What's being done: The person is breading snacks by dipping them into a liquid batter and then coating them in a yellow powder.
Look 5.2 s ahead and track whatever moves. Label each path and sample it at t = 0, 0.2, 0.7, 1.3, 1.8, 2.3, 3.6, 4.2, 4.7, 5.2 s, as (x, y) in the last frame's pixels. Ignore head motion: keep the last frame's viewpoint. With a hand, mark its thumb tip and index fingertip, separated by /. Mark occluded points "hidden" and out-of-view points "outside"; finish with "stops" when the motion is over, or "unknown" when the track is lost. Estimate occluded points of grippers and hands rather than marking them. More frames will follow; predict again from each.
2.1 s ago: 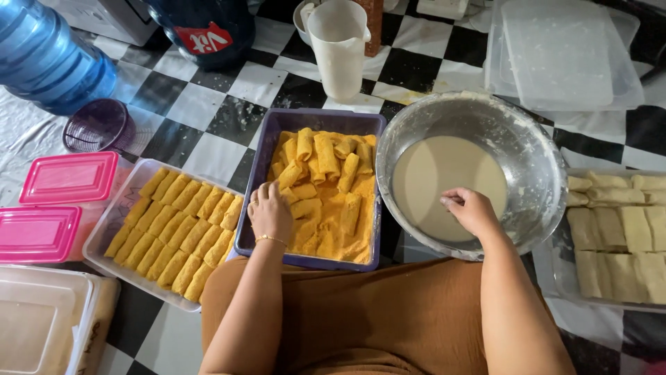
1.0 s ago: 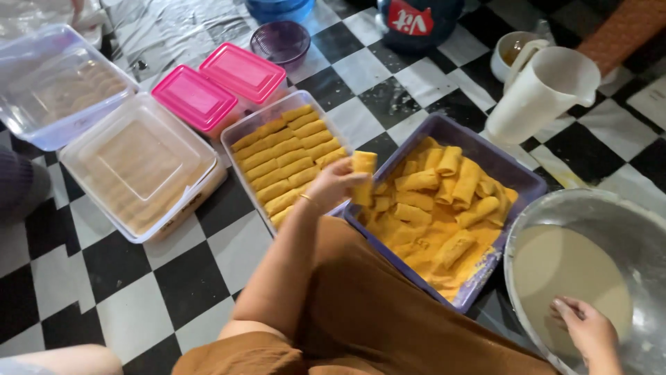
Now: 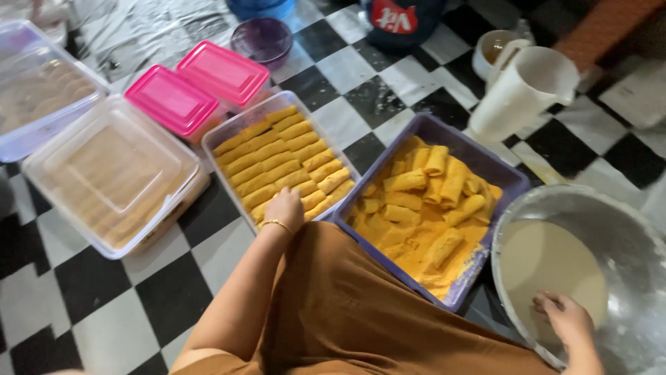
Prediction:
yellow breaded roll: (402, 215) (402, 215) (402, 215) (412, 218) (419, 211) (421, 212) (286, 215) stops
yellow breaded roll: hidden hidden hidden hidden hidden hidden hidden (417, 226) (425, 207) (280, 189)
left hand: (299, 204)/(298, 203) (369, 201)/(369, 201) (382, 203)/(378, 205) (404, 219)/(407, 206) (409, 217)/(413, 199) (410, 224)/(419, 202) (378, 220)/(378, 220) (392, 227)/(398, 209) (417, 216)/(407, 196) (278, 196)/(278, 180)

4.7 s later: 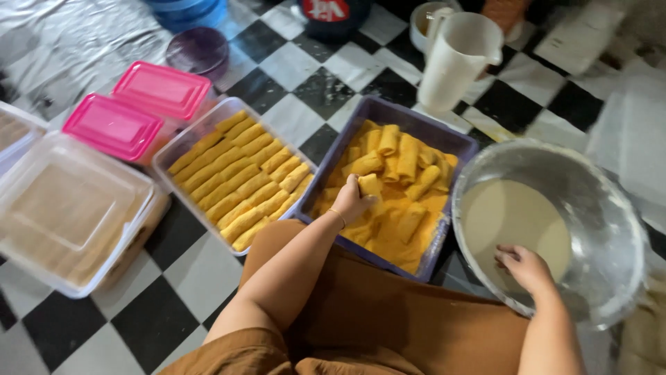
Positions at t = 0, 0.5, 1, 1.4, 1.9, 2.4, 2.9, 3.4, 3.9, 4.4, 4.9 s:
yellow breaded roll: (369, 190) (234, 200) (237, 218) (229, 215) stops
yellow breaded roll: (410, 222) (410, 222) (410, 222) (410, 222) (408, 221) (291, 167) (224, 202) (219, 208) stops
yellow breaded roll: (363, 166) (363, 166) (363, 166) (363, 166) (363, 166) (363, 166) (363, 166) (369, 167) (376, 183) (318, 170) (213, 195)
left hand: (373, 200)/(361, 182) (238, 208)/(235, 192) (241, 223)/(232, 220) (408, 216)/(402, 207) (407, 240)/(401, 222) (283, 184)/(287, 176) (221, 204)/(220, 203) (351, 171)/(356, 157) (365, 190)/(369, 176) (314, 166)/(323, 158) (194, 200)/(201, 188)

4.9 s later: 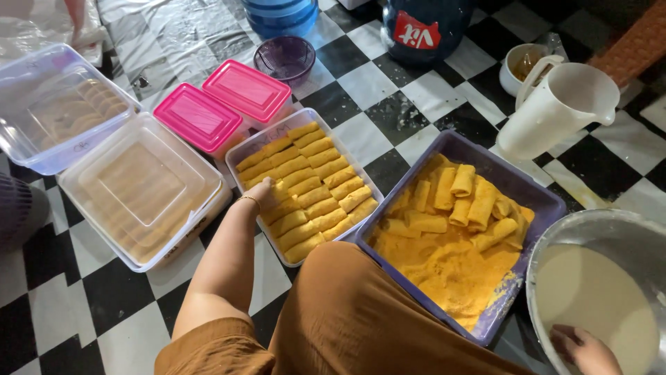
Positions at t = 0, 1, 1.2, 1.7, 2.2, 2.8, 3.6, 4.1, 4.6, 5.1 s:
yellow breaded roll: (427, 222) (437, 230) (442, 221) (372, 180) (267, 184) stops
yellow breaded roll: (401, 228) (401, 228) (401, 228) (401, 228) (401, 228) (401, 228) (417, 234) (290, 159) (264, 177) (261, 175)
left hand: (257, 196)/(265, 187) (423, 229)/(427, 224) (432, 233)/(437, 212) (365, 197)/(367, 179) (260, 175)/(261, 180) (351, 186)/(353, 182) (409, 244)/(418, 218) (288, 169)/(292, 148) (258, 183)/(255, 183) (417, 197)/(418, 178)

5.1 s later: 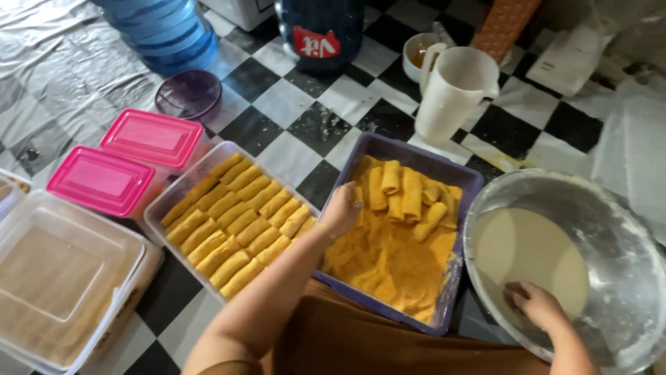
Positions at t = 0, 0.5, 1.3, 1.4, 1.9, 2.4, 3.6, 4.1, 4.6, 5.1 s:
yellow breaded roll: (356, 199) (371, 210) (203, 190) (179, 208) hidden hidden hidden hidden hidden hidden
yellow breaded roll: (377, 189) (377, 189) (377, 189) (377, 189) (377, 189) (377, 189) (263, 177) (168, 203) (172, 205) (175, 208)
left hand: (352, 203)/(348, 184) (371, 226)/(365, 205) (193, 192)/(191, 177) (148, 192)/(157, 183) (182, 216)/(181, 215) (367, 182)/(361, 174) (266, 189)/(263, 171) (164, 202)/(166, 193) (174, 205)/(171, 202) (306, 177)/(311, 165)
right hand: (515, 297)/(510, 289) (508, 287)/(508, 284) (527, 284)/(524, 280) unknown

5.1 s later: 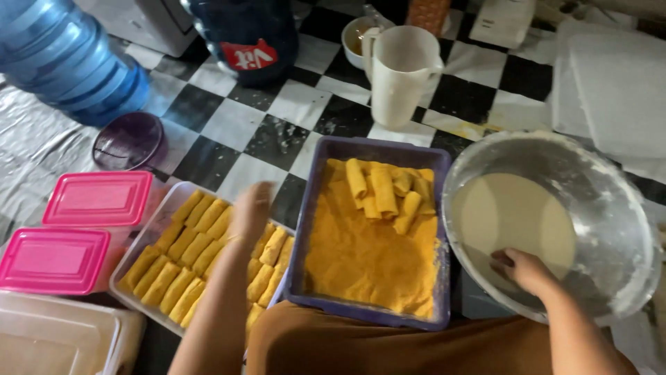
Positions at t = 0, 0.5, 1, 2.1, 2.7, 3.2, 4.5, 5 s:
yellow breaded roll: (356, 178) (361, 169) (248, 239) hidden hidden hidden hidden hidden
yellow breaded roll: (383, 192) (383, 192) (383, 192) (383, 192) (391, 199) (242, 260) (219, 310) (222, 318)
left hand: (266, 201)/(269, 188) (365, 178)/(354, 162) (259, 258)/(240, 232) (322, 247)/(319, 238) (391, 213)/(381, 187) (242, 265)/(241, 242) (217, 313)/(221, 294) (223, 321)/(228, 311)
right hand: (496, 268)/(498, 260) (498, 268)/(494, 258) (495, 255)/(488, 250) (492, 266)/(488, 255) (496, 267)/(491, 260) stops

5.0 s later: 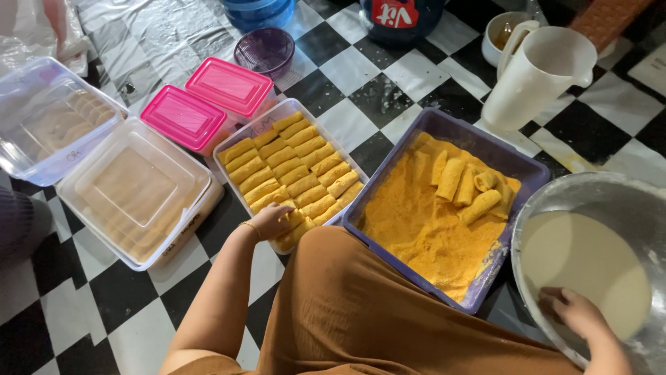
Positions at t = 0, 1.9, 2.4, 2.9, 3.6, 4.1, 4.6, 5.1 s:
yellow breaded roll: (450, 179) (276, 194) (283, 209) (272, 214) stops
yellow breaded roll: (438, 168) (438, 168) (438, 168) (428, 174) (369, 169) (330, 203) hidden hidden
left hand: (285, 226)/(290, 222) (273, 202)/(275, 188) (294, 202)/(287, 191) (432, 173)/(421, 171) (367, 181)/(369, 150) (327, 211)/(337, 199) (338, 196)/(336, 184) (443, 173)/(430, 170)

